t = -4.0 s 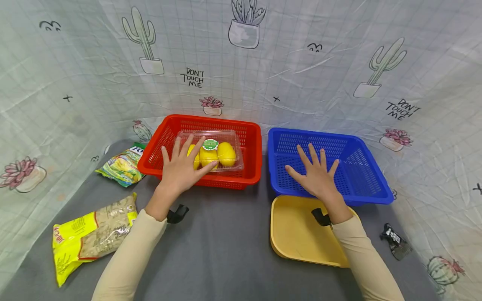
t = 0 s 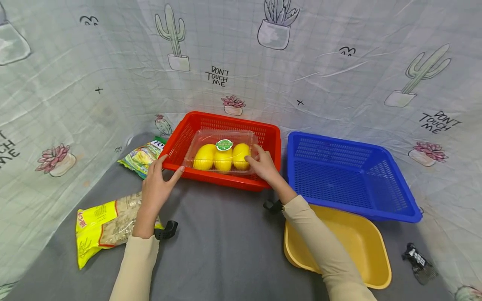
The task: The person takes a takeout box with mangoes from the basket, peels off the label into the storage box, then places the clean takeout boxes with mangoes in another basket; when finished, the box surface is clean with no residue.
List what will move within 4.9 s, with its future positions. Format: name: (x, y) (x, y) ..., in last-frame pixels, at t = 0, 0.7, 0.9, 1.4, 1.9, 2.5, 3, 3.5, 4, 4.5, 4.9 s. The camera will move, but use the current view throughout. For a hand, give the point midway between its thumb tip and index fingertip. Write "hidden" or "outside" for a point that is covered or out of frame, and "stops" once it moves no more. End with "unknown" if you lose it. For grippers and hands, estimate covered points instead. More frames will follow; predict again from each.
clear plastic takeout box with three mangoes: (221, 152) (225, 152) (225, 152) (227, 149) (225, 143) (222, 139) (219, 143) (217, 150) (214, 162) (210, 179) (208, 192)
round green and white label sticker: (224, 145) (227, 146) (227, 145) (230, 141) (229, 133) (225, 129) (224, 134) (221, 141) (220, 153) (217, 171) (214, 183)
left hand: (172, 162) (172, 162) (173, 163) (178, 158) (189, 150) (188, 147) (184, 153) (178, 160) (173, 174) (164, 191) (164, 200)
right hand: (248, 151) (251, 152) (251, 152) (255, 151) (258, 144) (257, 142) (259, 150) (258, 162) (258, 177) (254, 197) (251, 210)

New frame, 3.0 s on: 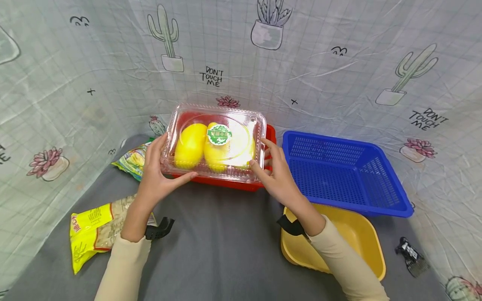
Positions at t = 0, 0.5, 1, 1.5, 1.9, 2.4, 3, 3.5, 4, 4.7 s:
clear plastic takeout box with three mangoes: (215, 144) (212, 150) (209, 162) (205, 179) (204, 192) (201, 206) (204, 216) (205, 224) (209, 220) (212, 219)
round green and white label sticker: (219, 135) (217, 141) (216, 154) (212, 172) (210, 183) (209, 196) (212, 207) (212, 214) (215, 211) (217, 209)
left hand: (179, 154) (173, 161) (169, 175) (160, 192) (160, 201) (157, 210) (163, 220) (167, 224) (175, 223) (178, 221)
right hand: (254, 150) (253, 161) (254, 177) (250, 196) (247, 210) (244, 223) (247, 232) (245, 238) (246, 231) (246, 230)

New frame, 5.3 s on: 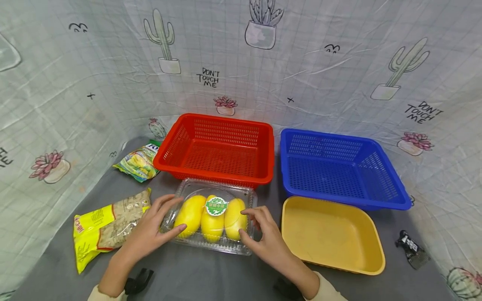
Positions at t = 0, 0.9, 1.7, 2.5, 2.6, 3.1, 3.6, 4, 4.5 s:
right hand: (239, 224) (221, 211) (221, 205) (220, 209) (220, 209) (219, 209) (221, 205) (221, 208) (223, 210)

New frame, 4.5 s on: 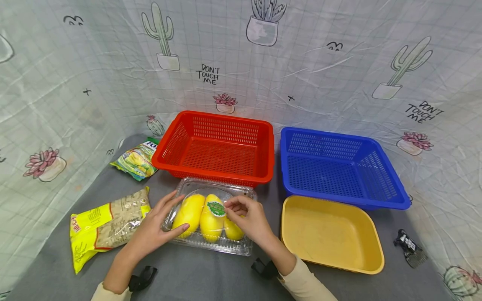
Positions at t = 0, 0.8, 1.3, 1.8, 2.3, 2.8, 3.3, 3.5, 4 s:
round green and white label sticker: (217, 209) (238, 209) (257, 210) (275, 214) (296, 221) (308, 231) (313, 232) stops
right hand: (223, 209) (244, 211) (264, 210) (281, 212) (301, 219) (313, 228) (319, 229) (322, 230) (325, 231)

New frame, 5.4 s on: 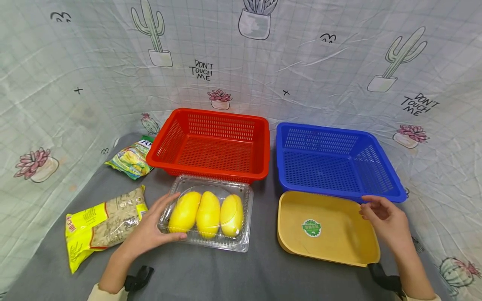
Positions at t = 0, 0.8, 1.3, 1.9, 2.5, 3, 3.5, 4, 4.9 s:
clear plastic takeout box with three mangoes: (207, 212) (209, 218) (213, 222) (222, 218) (236, 210) (250, 204) (265, 192) (279, 181) (295, 173)
left hand: (181, 215) (181, 221) (182, 224) (189, 218) (202, 209) (214, 202) (229, 192) (243, 183) (260, 175)

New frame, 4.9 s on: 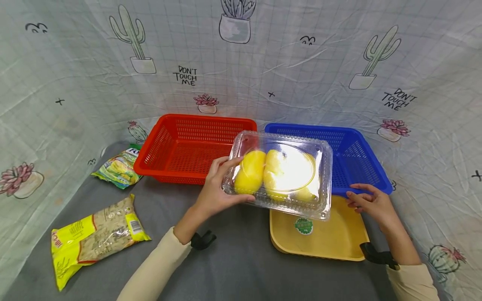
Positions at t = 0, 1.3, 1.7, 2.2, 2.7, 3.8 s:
clear plastic takeout box with three mangoes: (280, 173) (300, 159) (308, 156) (314, 155) (318, 155) (319, 162)
left hand: (246, 177) (269, 163) (278, 161) (287, 160) (299, 155) (307, 157)

